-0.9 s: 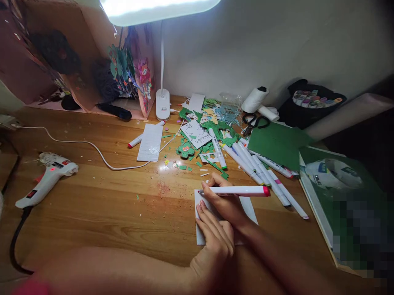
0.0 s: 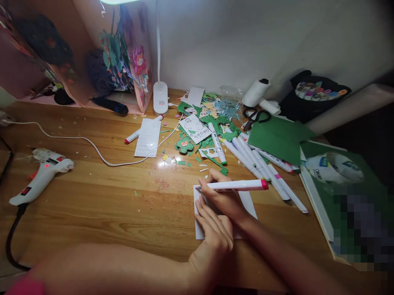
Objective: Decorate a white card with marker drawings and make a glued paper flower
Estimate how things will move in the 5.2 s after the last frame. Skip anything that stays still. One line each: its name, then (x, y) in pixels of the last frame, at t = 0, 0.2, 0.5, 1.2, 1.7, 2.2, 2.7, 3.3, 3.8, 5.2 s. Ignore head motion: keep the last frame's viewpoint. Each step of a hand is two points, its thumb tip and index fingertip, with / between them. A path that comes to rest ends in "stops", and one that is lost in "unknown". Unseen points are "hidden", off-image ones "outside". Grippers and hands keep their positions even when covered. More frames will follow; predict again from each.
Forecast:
white marker cap with pink tip: (257, 184) (256, 184) (257, 182) (258, 185) (259, 183) (260, 184) (261, 183) (259, 180) (263, 191) (257, 183)

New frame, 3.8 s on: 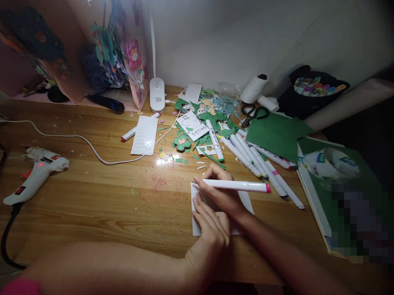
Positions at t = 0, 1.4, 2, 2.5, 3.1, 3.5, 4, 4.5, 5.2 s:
white marker cap with pink tip: (259, 188) (254, 179) stops

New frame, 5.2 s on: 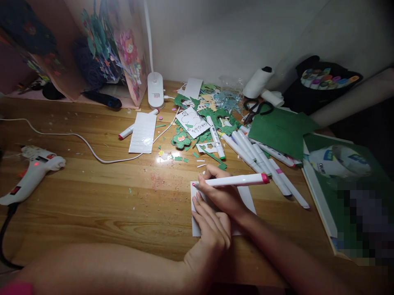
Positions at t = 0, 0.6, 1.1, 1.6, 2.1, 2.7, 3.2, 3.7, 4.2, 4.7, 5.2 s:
white marker with pink ends: (233, 180) (234, 181) (234, 181) (232, 180) (253, 172) (267, 196) (266, 230) (248, 204) (234, 174) (248, 186) (296, 233)
white marker cap with pink tip: hidden hidden hidden hidden hidden (211, 194) (219, 178) (227, 163) (259, 156) (291, 184) (365, 241)
white marker cap with pink tip: (257, 179) (260, 180) (259, 178) (258, 177) (286, 170) (311, 199) (317, 242) (267, 238) (212, 192) (209, 189) hidden
left hand: (212, 212)/(207, 216) (213, 211)/(207, 214) (212, 211)/(208, 215) (212, 212)/(208, 215) (219, 202)/(209, 209) (219, 200)/(208, 202) (214, 216)/(207, 220) (233, 205)/(238, 225) (222, 200)/(223, 202) (216, 194)/(210, 191) (238, 245)/(220, 231)
right hand: (199, 178)/(210, 186) (199, 177)/(211, 185) (199, 176)/(211, 186) (199, 176)/(211, 186) (218, 164)/(225, 178) (223, 182)/(225, 191) (207, 219)/(202, 208) (224, 170)/(224, 164) (217, 186)/(212, 185) (234, 182)/(227, 182) (250, 214)/(236, 209)

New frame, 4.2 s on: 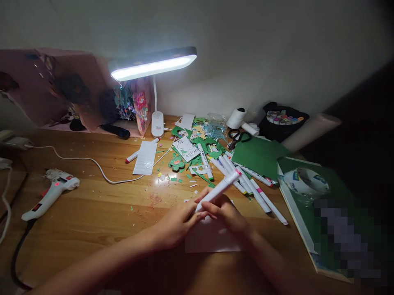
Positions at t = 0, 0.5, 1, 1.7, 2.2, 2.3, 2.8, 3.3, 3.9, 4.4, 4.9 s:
white marker with pink ends: (217, 192) (226, 201) (253, 232) (219, 193) stops
white marker cap with pink tip: (233, 177) (254, 198) (288, 232) (236, 189) stops
left hand: (208, 213)/(210, 216) (203, 208)/(200, 207) (213, 243)/(206, 240) (206, 232)/(204, 217) (208, 230)/(207, 219) (208, 231)/(207, 219) (210, 232)/(206, 221) (212, 233)/(206, 223) stops
right hand: (203, 200)/(201, 201) (214, 196)/(211, 198) (221, 218)/(215, 218) (196, 193)/(202, 197) stops

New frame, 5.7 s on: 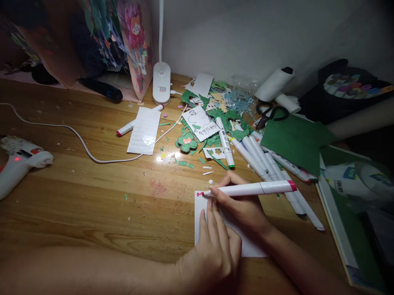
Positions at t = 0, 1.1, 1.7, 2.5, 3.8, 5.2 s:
white marker with pink ends: (249, 189) (296, 196) (264, 199) (316, 230) outside (252, 196)
white marker cap with pink tip: (278, 187) (351, 196) (313, 199) outside (227, 284) hidden
white marker cap with pink tip: hidden (219, 197) (221, 200) (256, 172) hidden (288, 199)
left hand: (232, 242)/(222, 223) (235, 208)/(215, 204) (231, 207)/(216, 205) (233, 199)/(219, 179) outside (223, 239)/(218, 218)
right hand: (211, 187)/(220, 194) (257, 183)/(261, 195) (240, 207)/(238, 201) (271, 206)/(258, 190) (360, 227)/(319, 220) (211, 189)/(218, 196)

